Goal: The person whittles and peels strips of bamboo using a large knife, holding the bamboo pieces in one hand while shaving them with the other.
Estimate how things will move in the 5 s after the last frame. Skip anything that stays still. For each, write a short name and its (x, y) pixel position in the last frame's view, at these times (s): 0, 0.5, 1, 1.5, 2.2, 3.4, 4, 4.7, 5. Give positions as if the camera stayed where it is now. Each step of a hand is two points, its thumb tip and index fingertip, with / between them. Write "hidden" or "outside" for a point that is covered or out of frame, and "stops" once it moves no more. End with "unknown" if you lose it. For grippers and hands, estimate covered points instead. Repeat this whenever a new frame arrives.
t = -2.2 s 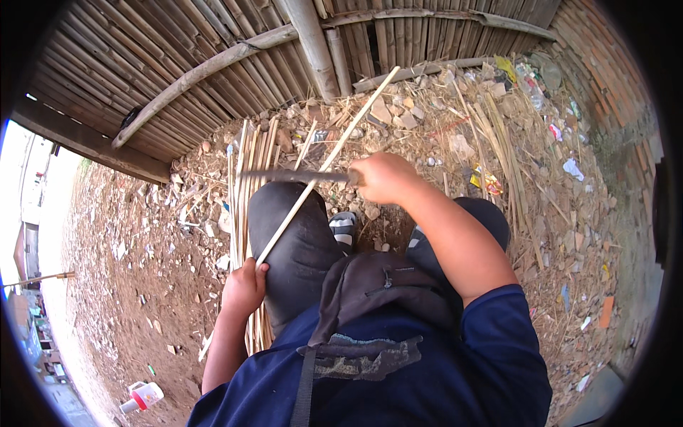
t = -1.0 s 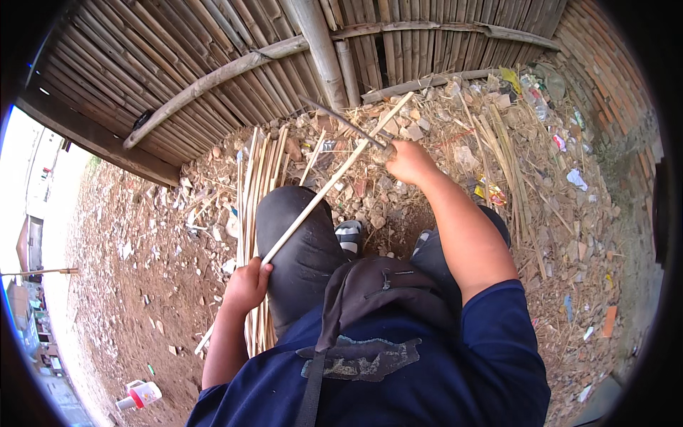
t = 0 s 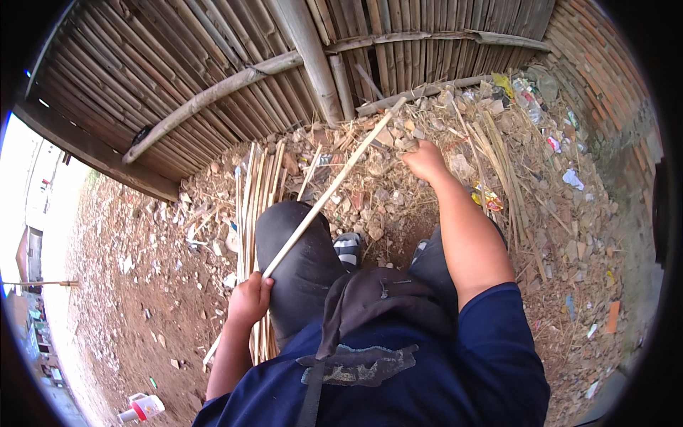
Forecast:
large knife with wooden handle: (386, 109) (422, 98) (483, 90) (497, 94) (346, 181) (372, 164) (348, 198) (334, 191) (369, 142)
long thin bamboo strip: (316, 210) (308, 201) (310, 181) (309, 168) (343, 198) (338, 219) (339, 223) (339, 210) (339, 212)
left hand: (270, 280)/(259, 288) (262, 282)/(259, 288) (269, 277)/(263, 287) (263, 282)/(258, 292) (293, 263)/(283, 271) stops
right hand: (401, 156)/(403, 153) (411, 137)/(416, 135) (451, 121)/(455, 127) (464, 116)/(467, 123) (405, 202)/(411, 194) (413, 196)/(417, 185) (405, 211)/(408, 198) (391, 207)/(390, 198) (411, 182)/(408, 173)

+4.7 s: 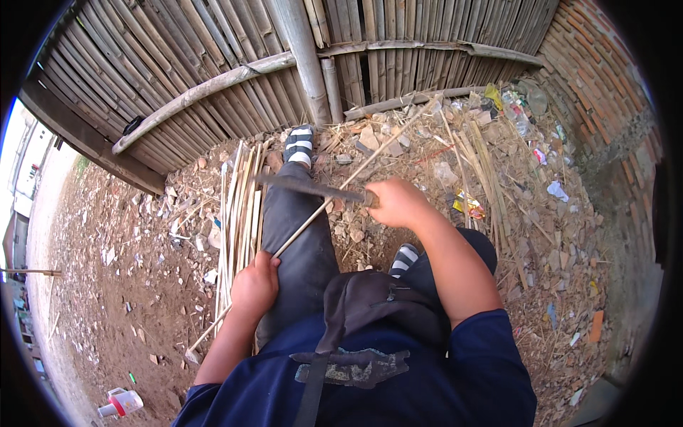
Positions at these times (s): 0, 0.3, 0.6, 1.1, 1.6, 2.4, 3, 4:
large knife with wooden handle: (318, 189) (356, 143) (379, 137) (352, 147) (320, 177) (326, 161) (367, 147) (342, 173)
right hand: (373, 207)/(373, 199) (395, 184)/(392, 176) (394, 181)/(394, 175) (384, 188)/(386, 180) (379, 198)/(380, 192) (380, 193)/(382, 185) (402, 179)/(400, 171) (383, 199)/(384, 188)

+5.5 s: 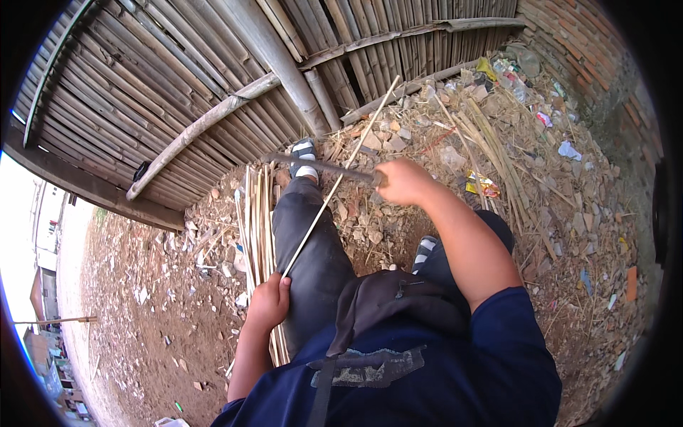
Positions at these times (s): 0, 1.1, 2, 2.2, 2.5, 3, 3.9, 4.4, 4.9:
large knife with wooden handle: (329, 168) (380, 140) (389, 114) (367, 128) (376, 122) (382, 139) (373, 131) (350, 154) (332, 183)
long thin bamboo strip: (320, 213) (329, 218) (332, 220) (330, 215) (330, 220) (333, 220) (328, 223) stops
right hand: (385, 194)/(384, 189) (405, 175)/(405, 170) (416, 161)/(417, 155) (406, 165)/(405, 160) (406, 166)/(408, 160) (408, 179)/(409, 168) (407, 169)/(405, 163) (395, 179)/(395, 177) (396, 193)/(393, 185)

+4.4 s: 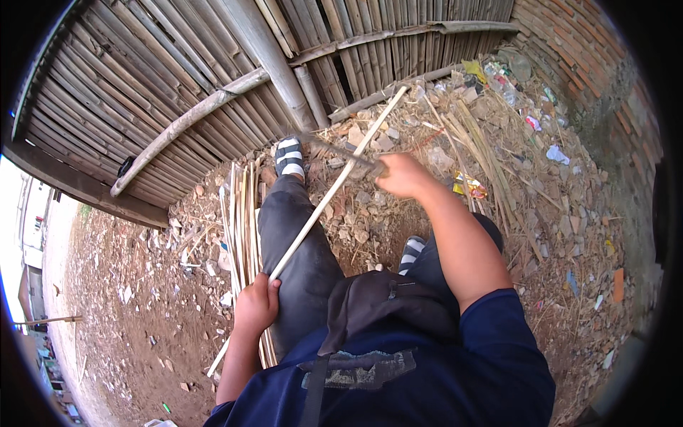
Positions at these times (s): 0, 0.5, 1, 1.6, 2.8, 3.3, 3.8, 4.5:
large knife with wooden handle: (339, 152) (320, 181) (394, 100) (404, 99) (351, 150) (345, 146) (320, 171) (370, 113)
long thin bamboo strip: (315, 217) (315, 218) (314, 218) (302, 222) (323, 214) (328, 209) (328, 200) (329, 208)
left hand: (276, 281)/(267, 287) (277, 282)/(266, 288) (276, 283)/(263, 289) (248, 325)/(235, 320) (282, 290)/(271, 299) (278, 291)/(269, 297) (278, 291)/(269, 298) (278, 285)/(270, 295)
right hand: (385, 178)/(384, 176) (385, 192)/(382, 184) (386, 151)/(389, 151) (393, 145)/(388, 142) (376, 187)/(379, 182) (382, 184)/(382, 175) (375, 189)/(372, 184) (390, 167)/(394, 161)

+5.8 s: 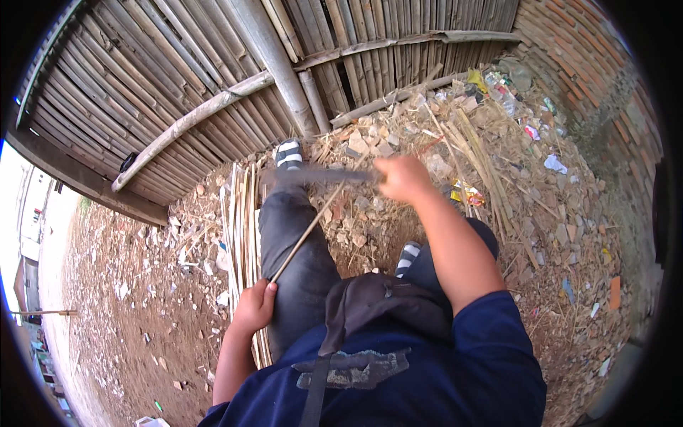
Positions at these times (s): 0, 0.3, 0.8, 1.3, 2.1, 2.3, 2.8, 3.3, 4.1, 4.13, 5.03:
large knife with wooden handle: (329, 176) (421, 101) (331, 150) (315, 166) (341, 142) (307, 189) (348, 159) (330, 162) (361, 133) (354, 146) (319, 176)
long thin bamboo strip: (331, 200) (330, 189) (316, 183) (323, 188) (317, 180) (327, 183) (333, 190) stops
right hand: (384, 179)/(385, 172) (411, 145)/(415, 144) (378, 177)/(382, 169) (371, 188)/(369, 178) (372, 177)/(371, 173) (373, 198)/(370, 192) (378, 185)/(375, 183) (373, 194)/(374, 187) (384, 178)/(386, 170) (382, 180)/(383, 173) (378, 194)/(376, 190)

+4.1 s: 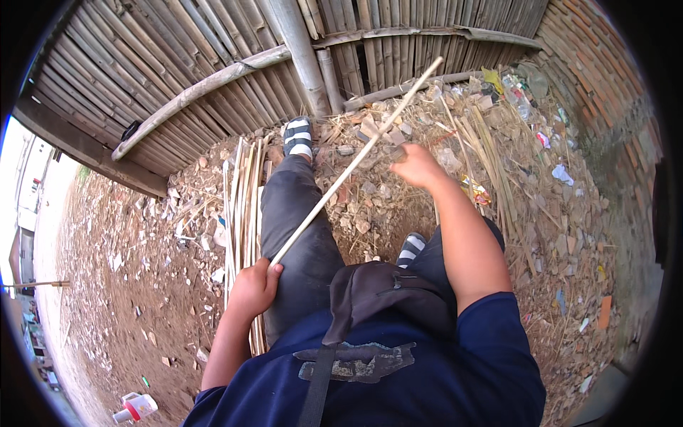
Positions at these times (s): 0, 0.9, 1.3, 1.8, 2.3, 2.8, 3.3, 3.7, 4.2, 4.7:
large knife with wooden handle: (368, 130) (330, 158) (363, 124) (340, 153) (315, 195) (345, 140) (391, 113) (387, 122) (439, 89) (425, 75)
long thin bamboo strip: (344, 176) (345, 172) (351, 178) (347, 175) (354, 174) (350, 173) (358, 175) (354, 170) (257, 168) (231, 248)
left hand: (279, 266)/(266, 276) (281, 265)/(270, 274) (281, 264)/(268, 274) (281, 264)/(269, 274) (284, 264)/(271, 272) (287, 261)/(274, 270) (287, 263)/(274, 270) (285, 262)/(273, 271) (230, 295)/(229, 305) (255, 343)/(238, 338)
right hand: (394, 168)/(395, 162) (389, 182)/(387, 177) (403, 166)/(401, 161) (384, 181)/(385, 175) (373, 199)/(379, 192) (382, 174)/(385, 169) (410, 159)/(408, 149) (403, 156)/(407, 146) (430, 137)/(435, 135) (418, 128)/(426, 130)

